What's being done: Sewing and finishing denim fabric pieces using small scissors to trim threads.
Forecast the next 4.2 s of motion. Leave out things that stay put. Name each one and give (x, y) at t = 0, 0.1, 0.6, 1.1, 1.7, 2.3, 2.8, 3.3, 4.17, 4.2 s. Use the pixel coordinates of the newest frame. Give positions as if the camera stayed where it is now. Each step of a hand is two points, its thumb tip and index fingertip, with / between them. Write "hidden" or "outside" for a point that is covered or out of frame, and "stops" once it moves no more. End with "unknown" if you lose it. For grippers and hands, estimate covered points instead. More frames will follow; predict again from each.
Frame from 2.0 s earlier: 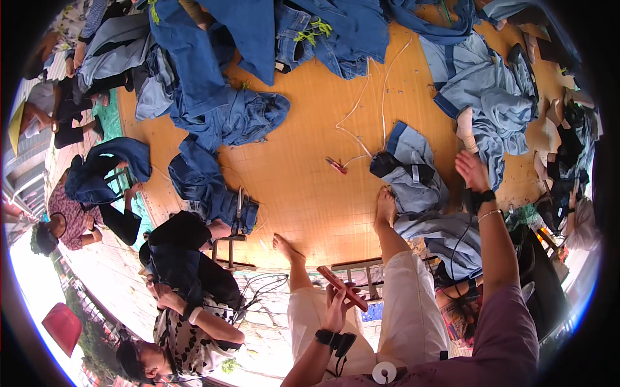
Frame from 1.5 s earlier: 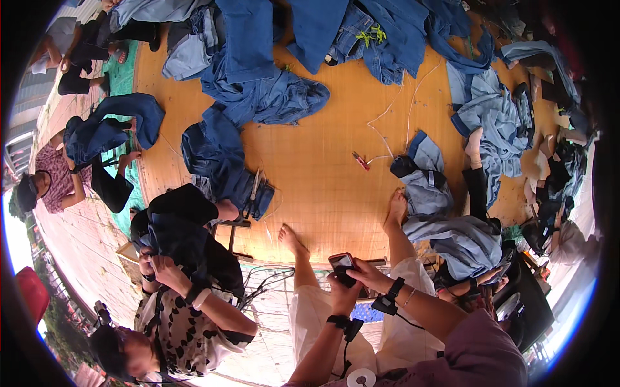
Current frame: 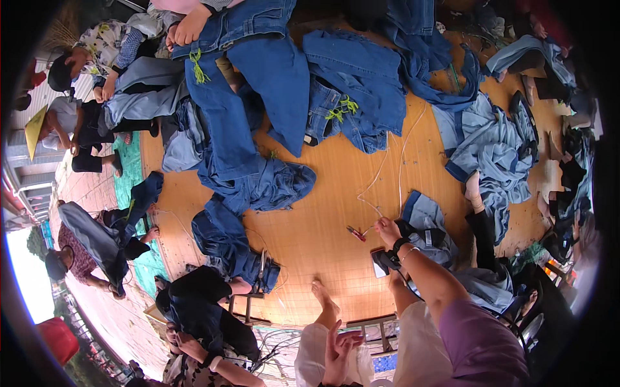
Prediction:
dark blue jeans with green string: (354, 89) (354, 89) (354, 89) (317, 148) (323, 231) (317, 290) (294, 306) (297, 319) (307, 275) (306, 275)
left hand: (350, 340)/(339, 325) (353, 332)/(343, 315) (300, 315)/(295, 303) (312, 301)/(297, 285) (300, 306)/(281, 283) (298, 358)/(275, 340) (263, 364)/(264, 356) (281, 356)/(281, 348) (286, 317)/(291, 312) (285, 317)/(291, 312)
right hand: (379, 221)/(378, 225) (375, 205)/(372, 210) (324, 128)/(325, 125) (322, 197)/(314, 211) (359, 285)/(350, 293) (371, 300)/(382, 280) (344, 303)/(344, 294) (309, 347)/(307, 344) (361, 243)/(365, 238) (360, 243)/(365, 237)

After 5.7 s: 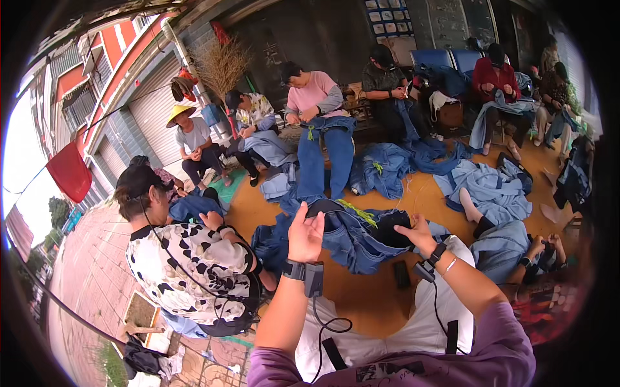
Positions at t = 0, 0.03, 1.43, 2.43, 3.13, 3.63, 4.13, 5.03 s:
dark blue jeans with green string: (354, 235) (354, 235) (367, 237) (387, 255) (369, 249) (359, 242) (366, 270) (366, 270)
small red-handled thread snips: hidden hidden (384, 188) (397, 185) (390, 199) hidden hidden (320, 260)
left hand: (302, 205)/(309, 208) (302, 203)/(310, 206) (345, 232)/(347, 217) (356, 252)/(359, 241) (337, 224)/(341, 228) (335, 220)/(332, 208) (315, 245)/(317, 242) (322, 264)/(325, 267)
right hand: (400, 225)/(411, 215) (399, 227)/(413, 214) (373, 193)/(374, 194) (389, 195)/(385, 198) (382, 197)/(380, 200) (373, 223)/(372, 228) (408, 218)/(410, 221) (363, 269)/(369, 255)

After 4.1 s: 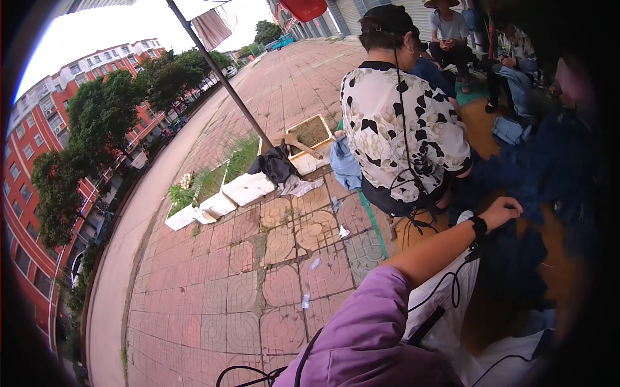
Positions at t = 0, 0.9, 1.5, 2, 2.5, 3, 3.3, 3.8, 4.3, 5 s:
dark blue jeans with green string: (518, 266) (518, 266) (518, 266) (518, 266) (518, 266) (518, 266) (518, 266) (523, 267) (519, 278) (519, 275)
small red-handled thread snips: hidden (510, 232) (506, 229) (502, 224) (499, 222) (525, 248) (544, 265) (551, 277) (562, 284) (551, 268)
left hand: (518, 214)/(521, 214) (507, 236)/(506, 240) (505, 231)/(504, 236) (498, 242)/(505, 225) (496, 234)/(499, 222) (519, 255)/(517, 260) (533, 273)/(530, 277) (560, 235)/(561, 239) (486, 236)/(487, 227) (461, 258)/(460, 250)
right hand: (568, 286)/(565, 290) (519, 279)/(532, 274) (496, 383)/(513, 380) (496, 372)/(510, 369) outside (532, 335)/(531, 335) (541, 272)/(537, 260) (543, 271)/(546, 267) (556, 275)/(556, 281) (543, 267)/(543, 273)

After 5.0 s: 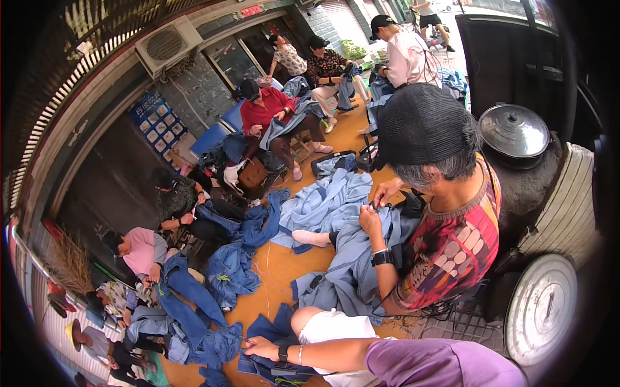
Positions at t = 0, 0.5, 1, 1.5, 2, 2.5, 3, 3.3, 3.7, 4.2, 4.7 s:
dark blue jeans with green string: (271, 356) (271, 354) (268, 357) (258, 356) (216, 356) (238, 360) (239, 354) (235, 358) (236, 362) (232, 344) (254, 343)
small red-handled thread snips: (243, 343) (245, 339) (240, 340) (239, 329) (195, 310) (221, 318) (226, 326) (236, 323) (244, 340) (235, 322) (225, 300)
left hand: outside outside outside/(251, 385) (238, 373)/(247, 377) (171, 361)/(181, 357) (186, 357)/(195, 349) (192, 357)/(198, 346) (188, 361)/(193, 350) (183, 365)/(191, 353) (186, 373)/(194, 364) (223, 361)/(234, 356)
right hand: (245, 353)/(250, 351) (244, 347)/(249, 345) (238, 350)/(244, 347) (235, 339)/(242, 337) (189, 322)/(196, 323) (216, 324)/(217, 330) (222, 333)/(224, 338) (232, 329)/(233, 331) (238, 350)/(242, 342) (219, 307)/(221, 308) (220, 308)/(220, 310)

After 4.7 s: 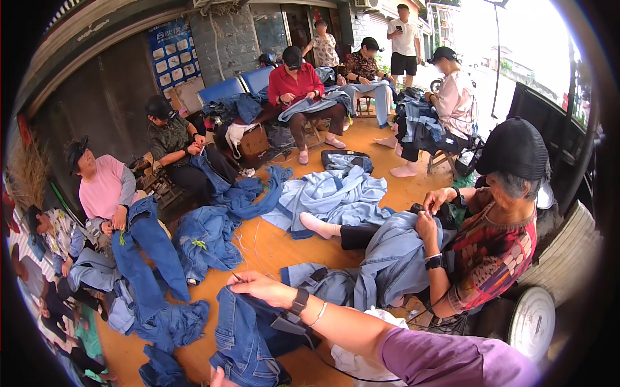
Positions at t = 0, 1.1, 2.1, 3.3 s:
dark blue jeans with green string: (250, 339) (228, 340) (225, 341) (215, 360)
small red-handled thread snips: (238, 280) (236, 286) (244, 279) (230, 346)
left hand: (216, 364)/(227, 356) (223, 361)/(211, 348) (182, 368)/(200, 350) (194, 365)/(194, 355)
right hand: (229, 289)/(226, 291) (226, 295)/(224, 296) (230, 279)/(233, 283) (221, 359)/(224, 354)

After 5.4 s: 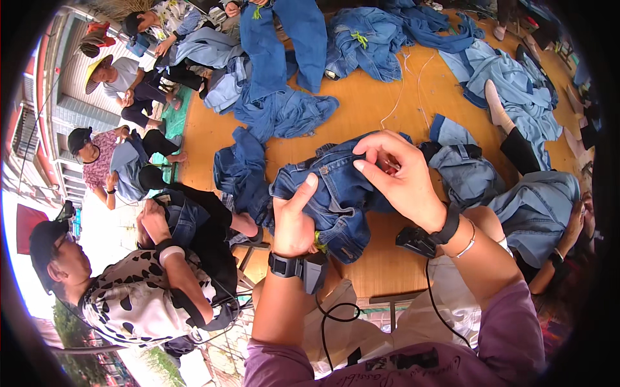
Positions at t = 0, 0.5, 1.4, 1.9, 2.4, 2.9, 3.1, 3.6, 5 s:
small red-handled thread snips: (387, 163) (365, 211) (372, 172) (370, 164) (351, 168) (347, 169) (348, 169) (354, 170) hidden
left hand: (313, 177)/(312, 164) (335, 183)/(331, 176) (338, 180)/(334, 175) (325, 176)/(325, 172) (321, 176)/(323, 173) unknown
right hand: (364, 164)/(363, 150) (364, 181)/(354, 175) (362, 174)/(366, 166) (365, 170)/(379, 160) (356, 177)/(366, 164) (355, 178)/(363, 165) (354, 178)/(363, 165) (349, 177)/(364, 168) (373, 152)/(377, 151)

